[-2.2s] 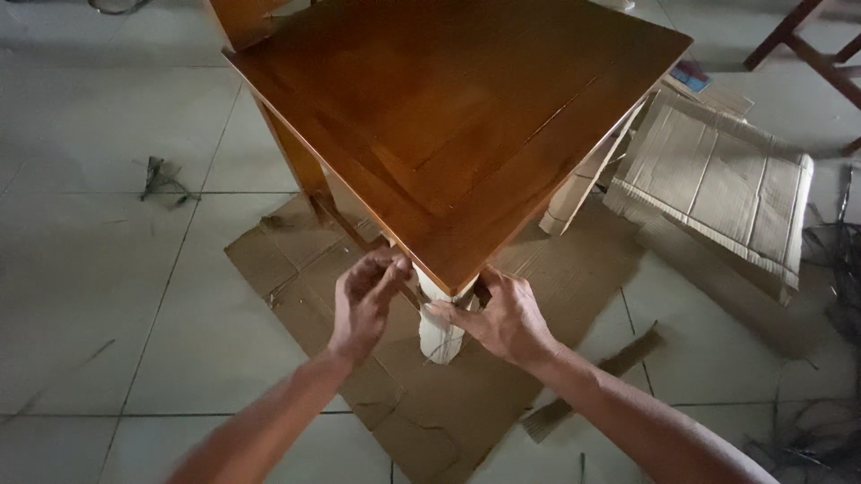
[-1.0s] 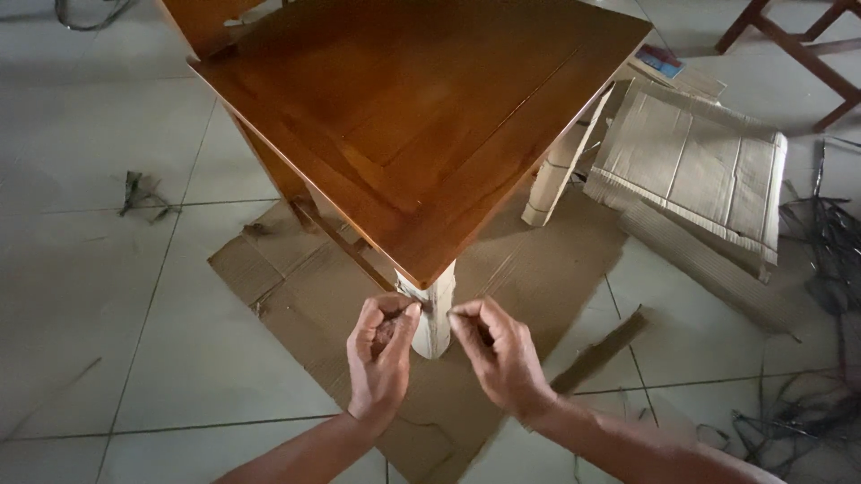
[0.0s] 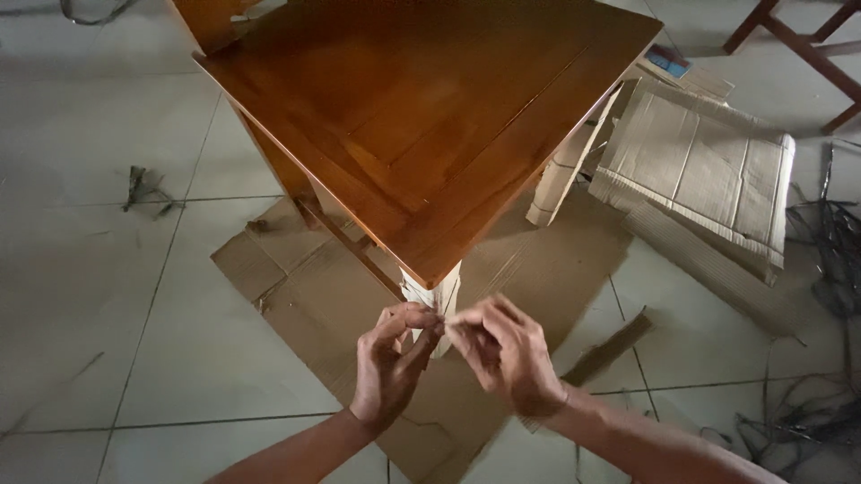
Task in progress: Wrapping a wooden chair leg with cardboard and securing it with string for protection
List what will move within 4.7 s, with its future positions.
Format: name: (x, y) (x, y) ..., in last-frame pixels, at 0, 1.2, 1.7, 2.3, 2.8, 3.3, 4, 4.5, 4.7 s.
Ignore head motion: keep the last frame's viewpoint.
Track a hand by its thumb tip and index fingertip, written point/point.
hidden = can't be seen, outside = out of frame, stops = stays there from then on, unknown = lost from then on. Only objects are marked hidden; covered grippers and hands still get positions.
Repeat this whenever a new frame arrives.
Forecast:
thin dark string: (443, 320) (440, 318) (437, 316) (438, 310) (433, 308) (432, 313) (436, 316) (436, 314) (434, 302)
left hand: (441, 333)/(440, 332) (434, 327)/(431, 324) (432, 324)/(423, 326) (428, 320)/(430, 307) (426, 322)/(423, 313) (433, 334)/(423, 310) (433, 335)/(423, 318) (418, 321)/(418, 314) (405, 315)/(408, 305)
right hand: (453, 333)/(456, 331) (451, 333)/(448, 330) (447, 325)/(443, 317) (446, 320)/(447, 317) (443, 320)/(442, 311) (447, 328)/(440, 317) (449, 329)/(442, 321) (450, 321)/(457, 317) (461, 305)/(467, 303)

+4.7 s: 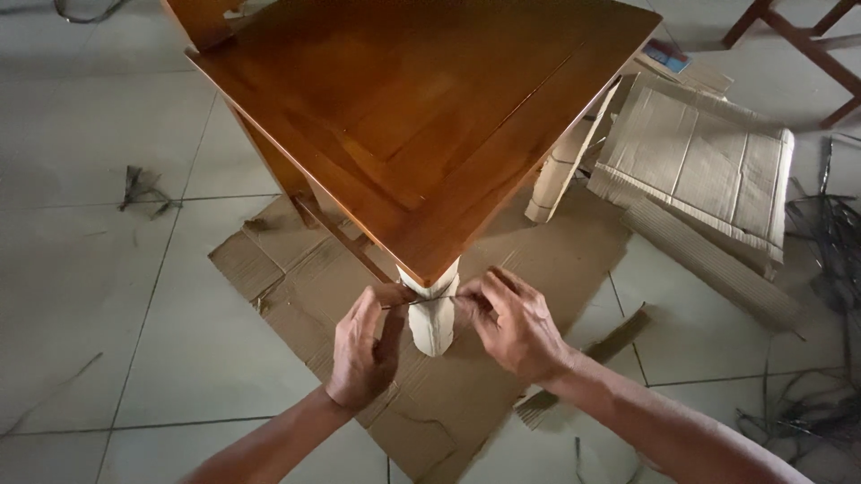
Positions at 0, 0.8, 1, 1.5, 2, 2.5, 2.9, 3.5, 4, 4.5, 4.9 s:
left hand: (404, 312)/(407, 302) (428, 323)/(431, 318) (428, 325)/(432, 319) (413, 316)/(410, 312) (433, 323)/(418, 302) (435, 298)/(430, 302) (431, 296)/(428, 300) (429, 302)/(434, 299) (424, 302)/(441, 300) (428, 300)/(433, 302) (429, 300)/(433, 303)
right hand: (460, 302)/(466, 300) (473, 336)/(457, 306) (476, 331)/(460, 308) (468, 308)/(450, 290) (462, 299)/(457, 295) (464, 309)/(453, 305) (476, 307)/(451, 303) (452, 318)/(446, 323) (445, 329)/(442, 329) (451, 309)/(448, 302) (450, 301)/(450, 300)

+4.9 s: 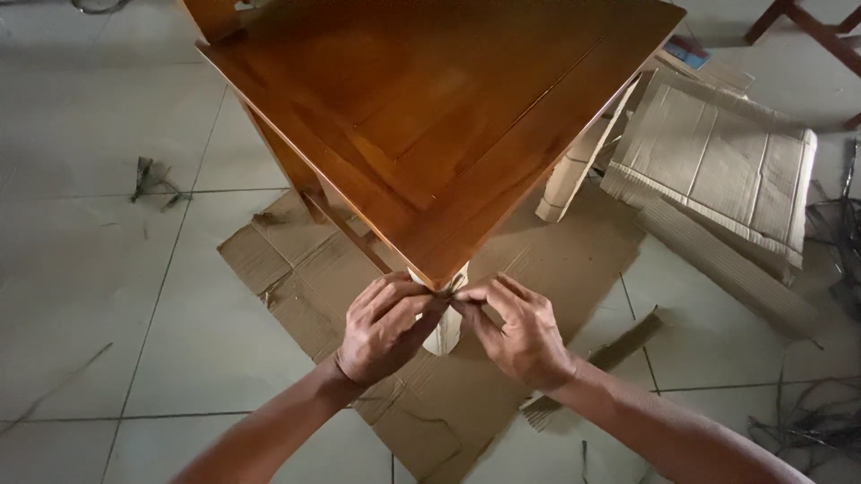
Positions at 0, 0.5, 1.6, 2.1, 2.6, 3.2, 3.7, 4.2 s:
left hand: (436, 302)/(441, 305) (428, 305)/(439, 304) (434, 316)/(430, 306) (421, 298)/(418, 304) (419, 299)/(416, 297) (451, 331)/(417, 271) (408, 380)/(407, 365) (381, 430)/(399, 409)
right hand: (458, 303)/(458, 301) (456, 308)/(454, 310) (455, 323)/(456, 312) (474, 318)/(473, 315) (472, 342)/(481, 339) (477, 392)/(475, 388) (493, 435)/(502, 436) (497, 441)/(498, 437)

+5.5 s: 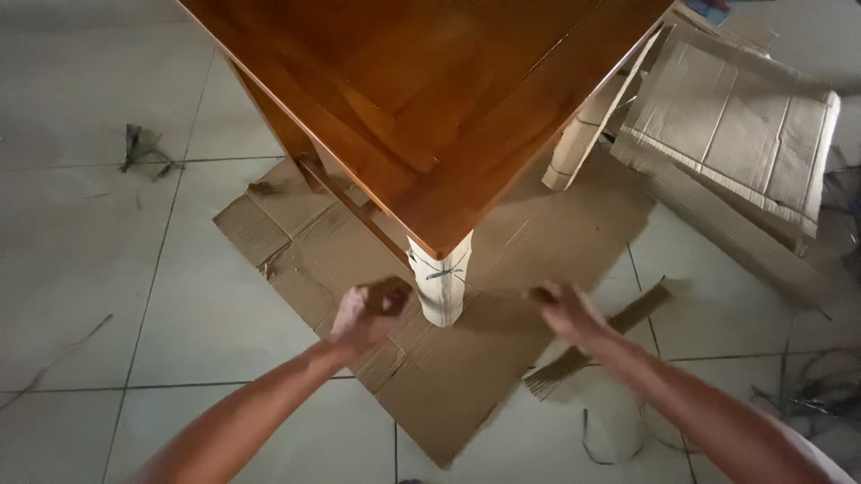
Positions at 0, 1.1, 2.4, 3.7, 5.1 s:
thin dark string: (471, 292) (464, 274) (430, 318) (433, 309) (431, 306)
left hand: (403, 308)/(410, 301) (403, 290)/(405, 291) (444, 320)/(445, 326) (434, 329)/(437, 327) (433, 310)/(436, 309)
right hand: (530, 299)/(529, 304) (492, 286)/(503, 289) (441, 350)/(441, 348) (458, 316)/(450, 307) (457, 320)/(451, 317)

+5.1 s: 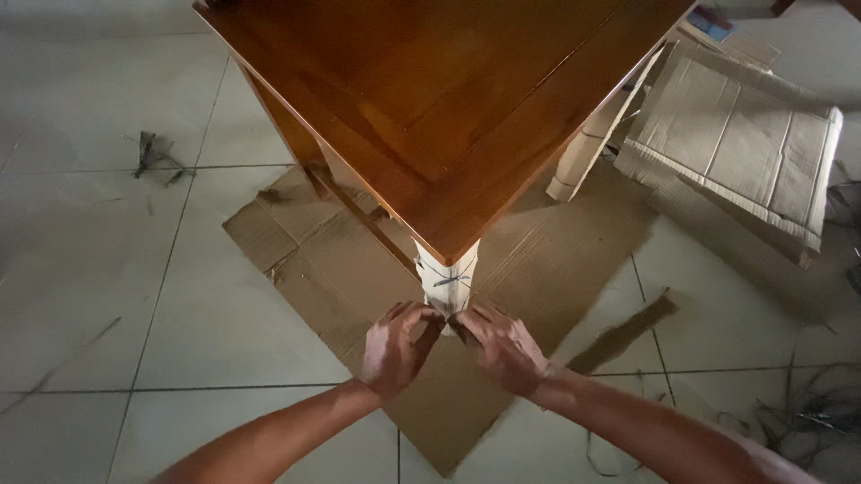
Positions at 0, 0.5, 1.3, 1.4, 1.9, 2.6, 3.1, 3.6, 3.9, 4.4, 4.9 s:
left hand: (440, 321)/(443, 320) (436, 341)/(430, 319) (445, 327)/(445, 331) (443, 327)/(443, 331) (419, 312)/(424, 306) (420, 315)/(419, 308) (432, 330)/(431, 326) (434, 340)/(443, 333) (427, 329)/(430, 323) (426, 315)/(432, 308) (431, 323)/(443, 311)
right hand: (464, 331)/(458, 328) (457, 329)/(456, 326) (455, 329)/(460, 335) (455, 330)/(459, 335) (460, 312)/(467, 313) (475, 312)/(468, 304) (470, 314)/(467, 307) (454, 325)/(445, 315) (449, 329)/(443, 323) stops

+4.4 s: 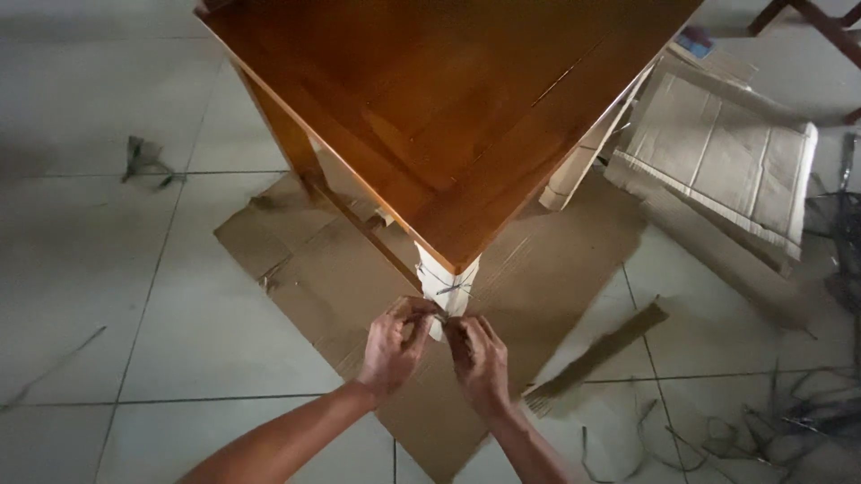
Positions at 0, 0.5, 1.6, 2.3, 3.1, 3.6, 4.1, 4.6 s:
left hand: (431, 322)/(437, 316) (436, 330)/(448, 318) (435, 326)/(438, 317) (436, 323)/(436, 317) (437, 328)/(437, 322) (431, 322)/(430, 319) (428, 319)/(430, 310) (430, 351)/(427, 357)
right hand: (453, 336)/(446, 328) (449, 338)/(450, 327) (448, 337)/(454, 327) (447, 338)/(446, 328) (445, 336)/(446, 330) (468, 338)/(464, 330) (467, 342)/(471, 344) (458, 357)/(456, 366)

